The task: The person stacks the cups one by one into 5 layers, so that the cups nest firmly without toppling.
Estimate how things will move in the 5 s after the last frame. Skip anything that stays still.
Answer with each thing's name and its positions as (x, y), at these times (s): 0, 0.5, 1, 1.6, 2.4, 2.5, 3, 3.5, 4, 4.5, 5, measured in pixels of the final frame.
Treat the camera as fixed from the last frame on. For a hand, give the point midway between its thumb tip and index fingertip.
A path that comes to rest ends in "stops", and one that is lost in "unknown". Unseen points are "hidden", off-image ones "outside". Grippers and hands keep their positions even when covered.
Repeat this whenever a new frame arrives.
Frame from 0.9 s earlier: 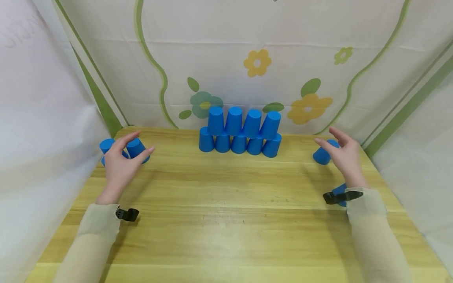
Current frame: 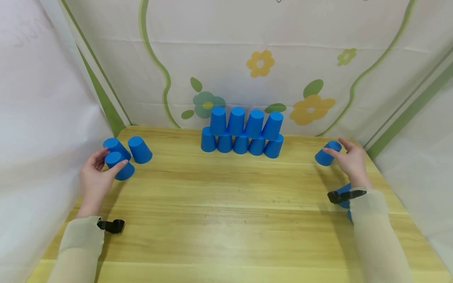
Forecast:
blue plastic cup: (120, 166) (121, 165) (121, 166) (129, 160) (172, 156) (177, 156) (196, 155) (210, 158) (221, 156) (225, 141) (226, 104)
blue plastic cup: (327, 153) (326, 154) (321, 155) (318, 155) stops
left hand: (110, 154) (112, 156) (113, 158) (121, 151) (170, 149) (175, 148) (196, 147) (210, 149) (222, 150) (225, 134) (224, 94)
right hand: (336, 141) (335, 143) (330, 145) (325, 146) stops

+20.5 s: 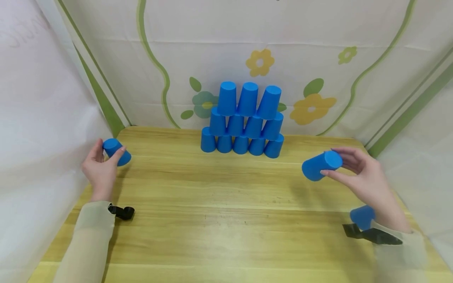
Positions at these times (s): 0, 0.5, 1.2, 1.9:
blue plastic cup: (321, 166) (318, 136) (291, 111) (285, 75)
left hand: (107, 143) (112, 143) (117, 143) (117, 144)
right hand: (332, 162) (330, 131) (302, 102) (294, 62)

